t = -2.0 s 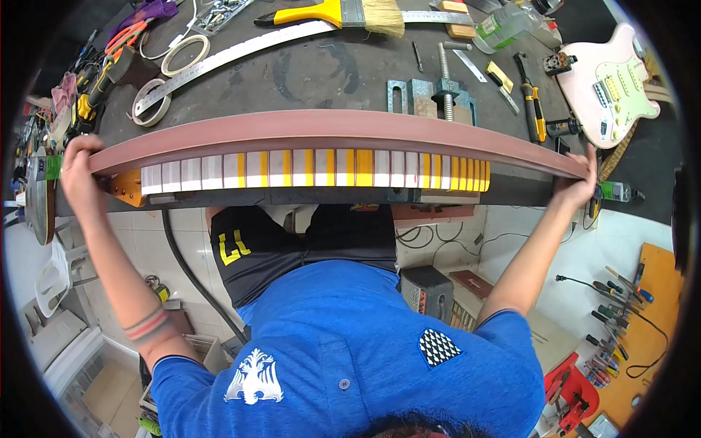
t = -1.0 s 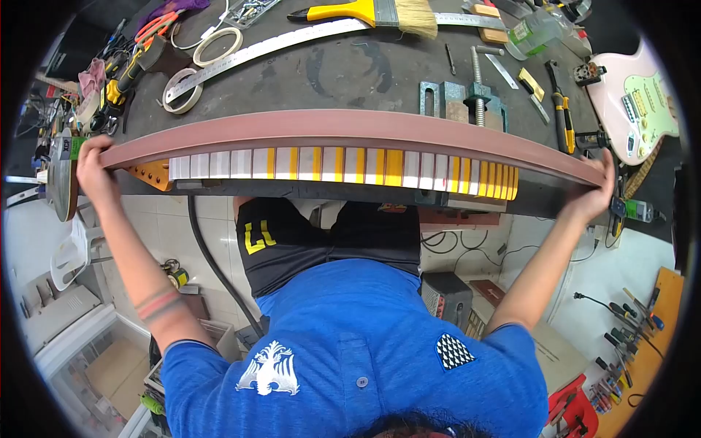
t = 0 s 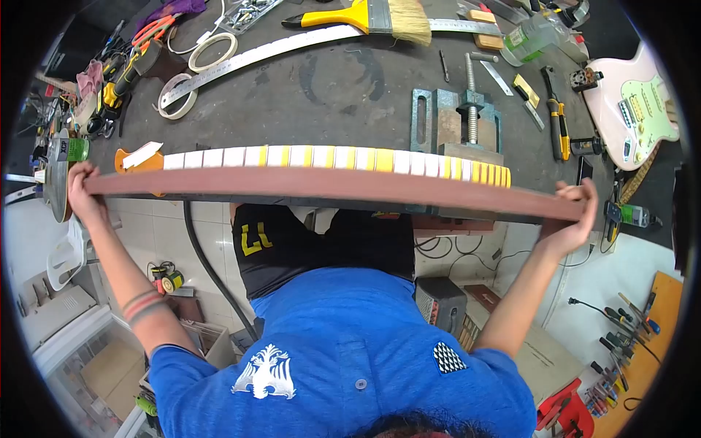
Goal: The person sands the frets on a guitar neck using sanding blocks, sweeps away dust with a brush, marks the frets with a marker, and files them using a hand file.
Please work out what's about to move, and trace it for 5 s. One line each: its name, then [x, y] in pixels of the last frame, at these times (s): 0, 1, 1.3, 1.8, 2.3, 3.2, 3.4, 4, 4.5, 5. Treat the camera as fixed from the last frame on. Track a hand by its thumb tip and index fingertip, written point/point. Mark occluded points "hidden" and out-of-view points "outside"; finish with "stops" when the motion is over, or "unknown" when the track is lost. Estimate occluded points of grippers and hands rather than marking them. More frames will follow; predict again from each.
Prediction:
long reddish-brown sanding beam: [340, 184] [370, 198] [366, 180] [320, 178] [304, 138] [339, 142] [355, 143] [338, 135] [328, 136] [334, 135]
left hand: [82, 172]/[83, 163] [78, 179]/[79, 172] [122, 153]/[125, 153] [114, 160]/[119, 155] [107, 144]/[114, 138] [114, 145]/[120, 143] [84, 160]/[88, 157] [110, 141]/[117, 140] [117, 145]/[128, 138] [121, 141]/[132, 137]
right hand: [592, 203]/[584, 178] [590, 209]/[579, 179] [619, 213]/[617, 195] [614, 209]/[613, 189] [610, 191]/[608, 170] [612, 186]/[612, 167] [597, 172]/[585, 149] [611, 185]/[609, 165] [615, 190]/[614, 169] [617, 191]/[618, 172]

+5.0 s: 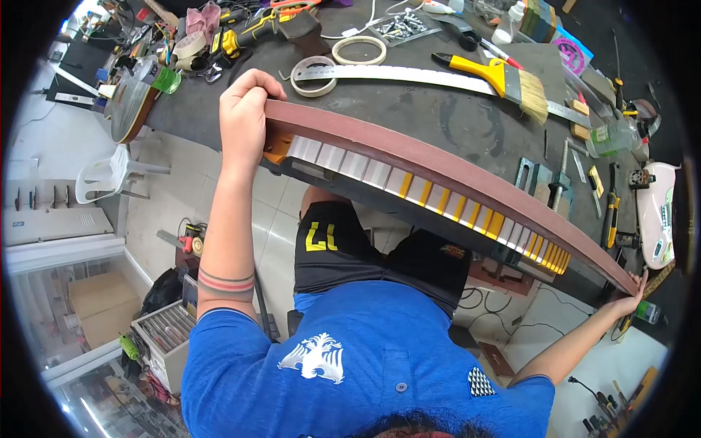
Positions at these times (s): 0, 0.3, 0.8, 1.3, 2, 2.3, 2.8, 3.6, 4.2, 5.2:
long reddish-brown sanding beam: [460, 174] [428, 166] [438, 173] [440, 212] [488, 168] [503, 84] [443, 45] [428, 40] [443, 36] [418, 21]
yellow-handled paintbrush: [504, 80] [504, 80] [504, 80] [504, 80] [504, 80] [504, 80] [504, 80] [504, 80] [504, 80] [478, 75]
left hand: [255, 91]/[268, 93] [184, 87]/[191, 84] [199, 83]/[206, 82] [210, 97]/[216, 96] [275, 41]/[287, 42] outside outside outside [190, 84]/[188, 66] [249, 226]/[250, 218]
right hand: [641, 284]/[646, 268] [628, 263]/[630, 240] [632, 275]/[632, 253] [631, 297]/[631, 276] [643, 290]/[642, 279] [648, 287]/[637, 270] [623, 221]/[629, 184] [602, 173]/[608, 151] [609, 167]/[612, 150] [441, 17]/[458, 8]

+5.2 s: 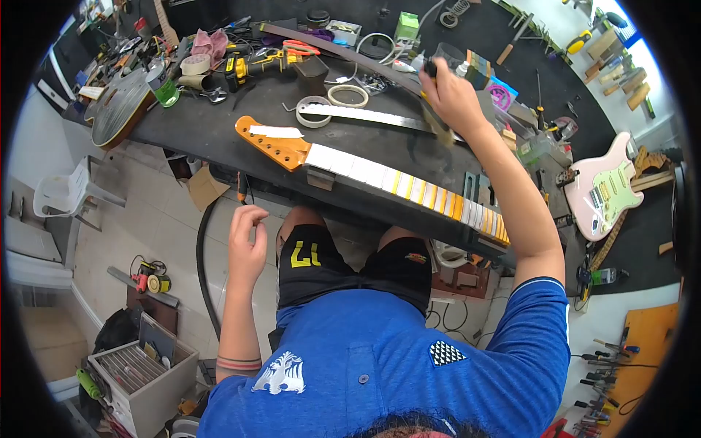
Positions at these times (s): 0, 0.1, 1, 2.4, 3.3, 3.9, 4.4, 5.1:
yellow-handled paintbrush: [436, 115] [415, 101] [519, 224] [404, 110] [394, 112] stops
short silver metal sanding block: hidden hidden hidden hidden [564, 182] [476, 172] [488, 203] [490, 211]
left hand: [261, 226]/[264, 217] [267, 220]/[271, 212] [337, 197]/[344, 196] [500, 183]/[528, 166] [582, 169]/[576, 160] [484, 178]/[480, 169] [481, 214]/[513, 215] [479, 219]/[510, 218]
right hand: [424, 76]/[433, 71] [419, 56]/[431, 50] [566, 215]/[571, 216] unknown

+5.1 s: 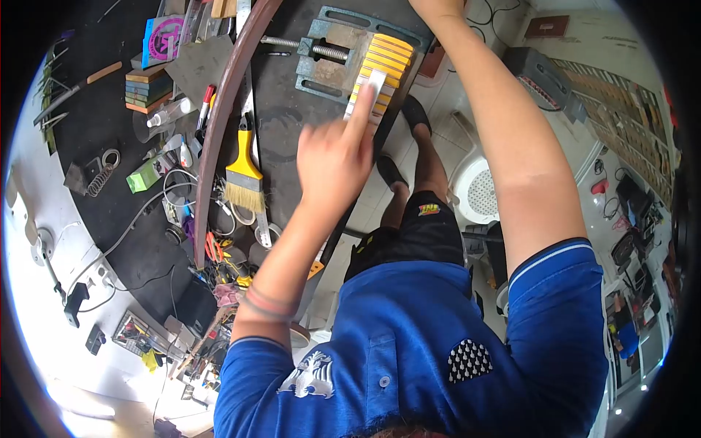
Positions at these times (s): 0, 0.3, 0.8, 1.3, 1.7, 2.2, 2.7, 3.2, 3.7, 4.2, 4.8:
short silver metal sanding block: [355, 123] [390, 48] [402, 49] [407, 51] [402, 64] [409, 48] [414, 44] [411, 41] [413, 52] [353, 138] [360, 90]
left hand: [366, 132]/[367, 85] [410, 46]/[415, 3] [416, 55]/[425, 11] [416, 56]/[432, 10] [404, 75]/[420, 31] [409, 70]/[430, 25] [409, 60]/[435, 13] [425, 57]/[428, 18] [415, 61]/[427, 15] [366, 140]/[370, 91] [371, 101]/[372, 53]

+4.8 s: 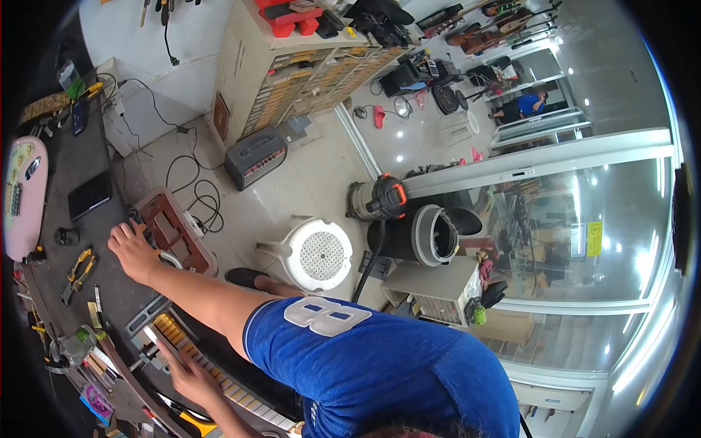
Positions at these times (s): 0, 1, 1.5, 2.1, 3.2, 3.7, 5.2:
short silver metal sanding block: [173, 357] [181, 365] [178, 362] [148, 337] [153, 334] [153, 330] [196, 354]
left hand: [181, 354]/[156, 340] [195, 368]/[168, 352] [190, 365]/[166, 349] [160, 339]/[136, 322] [163, 331]/[139, 316] [163, 328]/[140, 311] [209, 363]/[188, 343]

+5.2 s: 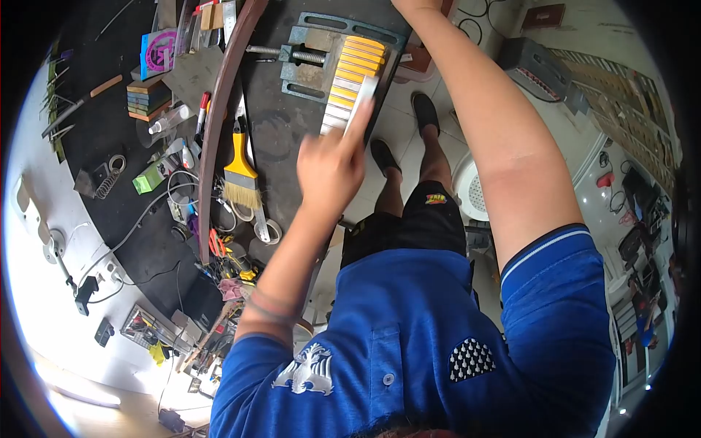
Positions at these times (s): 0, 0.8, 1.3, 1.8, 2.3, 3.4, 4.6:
short silver metal sanding block: [355, 120] [324, 187] [311, 218] hidden hidden [313, 203] hidden
left hand: [350, 142]/[368, 104] [380, 47]/[368, 47] [318, 238]/[310, 223] [357, 95]/[344, 100] [349, 114]/[335, 113] [321, 226]/[316, 209] [329, 146]/[321, 140]
right hand: outside outside [287, 240]/[287, 234] [318, 66]/[316, 68] [314, 95]/[311, 86] [289, 229]/[296, 226] [297, 132]/[293, 127]

